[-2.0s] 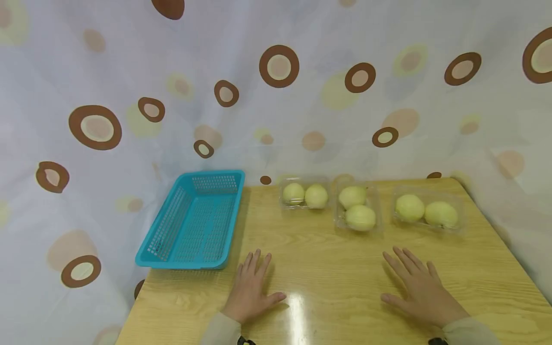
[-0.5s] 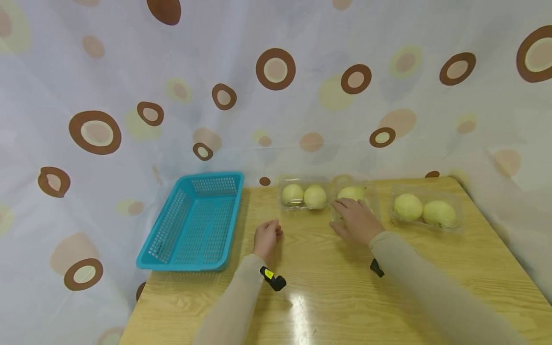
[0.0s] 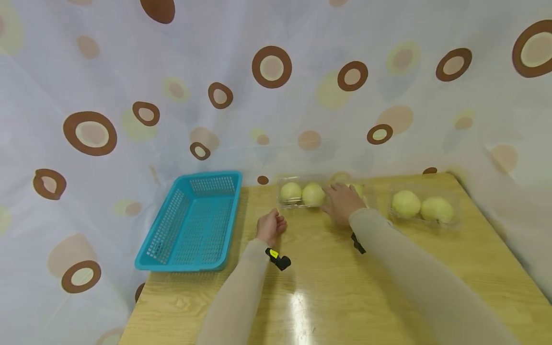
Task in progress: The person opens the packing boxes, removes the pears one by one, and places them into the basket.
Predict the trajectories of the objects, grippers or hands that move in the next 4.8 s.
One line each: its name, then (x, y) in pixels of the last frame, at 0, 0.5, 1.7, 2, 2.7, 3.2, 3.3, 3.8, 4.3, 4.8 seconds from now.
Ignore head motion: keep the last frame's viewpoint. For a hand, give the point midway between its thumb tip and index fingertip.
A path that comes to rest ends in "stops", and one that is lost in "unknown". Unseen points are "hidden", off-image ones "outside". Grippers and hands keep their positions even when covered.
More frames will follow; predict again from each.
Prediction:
clear plastic clamshell box: (302, 194) (302, 193) (297, 198) (297, 199) (295, 212) (294, 218) (294, 220) (294, 228) (294, 236) (294, 242)
small yellow pear: (291, 193) (291, 193) (286, 197) (287, 197) (285, 211) (283, 217) (283, 219) (282, 226) (282, 234) (282, 239)
large yellow pear: (313, 195) (313, 195) (304, 201) (304, 202) (303, 214) (302, 220) (302, 221) (302, 229) (302, 237) (303, 243)
left hand: (284, 210) (296, 210) (280, 203) (284, 197) (283, 212) (282, 219) (282, 220) (283, 229) (282, 238) (281, 243)
right hand: (326, 196) (323, 196) (312, 202) (312, 204) (312, 218) (312, 224) (313, 225) (313, 232) (314, 241) (314, 247)

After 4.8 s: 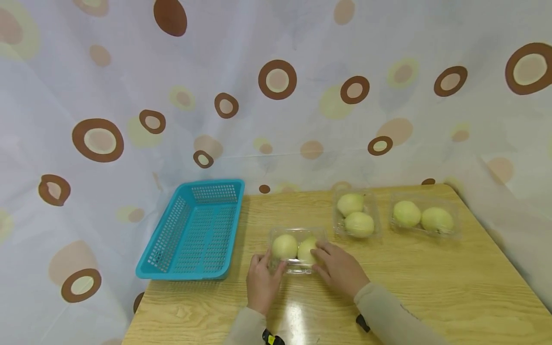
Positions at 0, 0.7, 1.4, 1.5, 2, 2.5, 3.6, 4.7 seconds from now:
left hand: (284, 251) (284, 253) (280, 255) (279, 257) (276, 261) (275, 266) (304, 275) (314, 269)
right hand: (317, 256) (317, 257) (317, 256) (318, 256) (328, 256) (335, 261) (333, 267) (332, 265)

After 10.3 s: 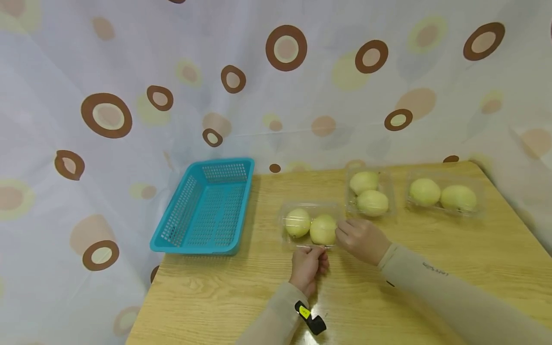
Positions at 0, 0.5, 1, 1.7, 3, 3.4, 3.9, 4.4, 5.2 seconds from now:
clear plastic clamshell box: (310, 224) (310, 224) (310, 223) (310, 223) (310, 213) (310, 212) (310, 210) (310, 209) (311, 214)
right hand: (343, 229) (343, 229) (344, 225) (341, 207) (339, 179) (338, 173) (337, 166) stops

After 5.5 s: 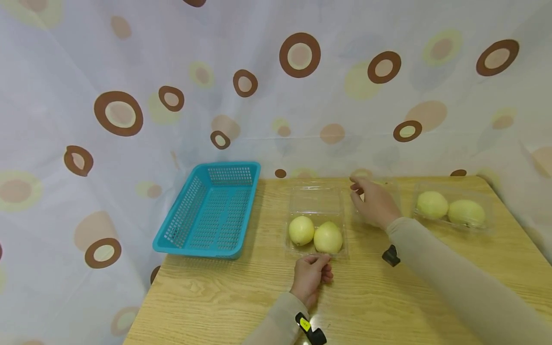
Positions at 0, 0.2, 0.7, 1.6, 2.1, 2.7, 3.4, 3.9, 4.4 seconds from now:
left hand: (335, 253) (335, 254) (335, 253) (334, 253) (336, 256) (335, 257) (319, 224) (314, 220) (313, 223)
right hand: (353, 184) (355, 197) (353, 223) (347, 237) stops

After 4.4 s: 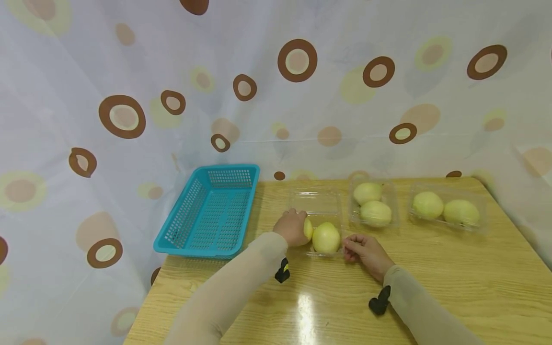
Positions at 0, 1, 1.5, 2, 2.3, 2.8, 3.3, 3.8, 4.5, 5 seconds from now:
small yellow pear: (305, 229) (306, 232) (305, 232) (301, 223) (295, 215) (280, 196) (259, 181) (230, 183) (218, 205) (222, 209)
left hand: (311, 224) (311, 228) (311, 228) (310, 220) (304, 213) (288, 194) (268, 179) (241, 180) (229, 202) (232, 208)

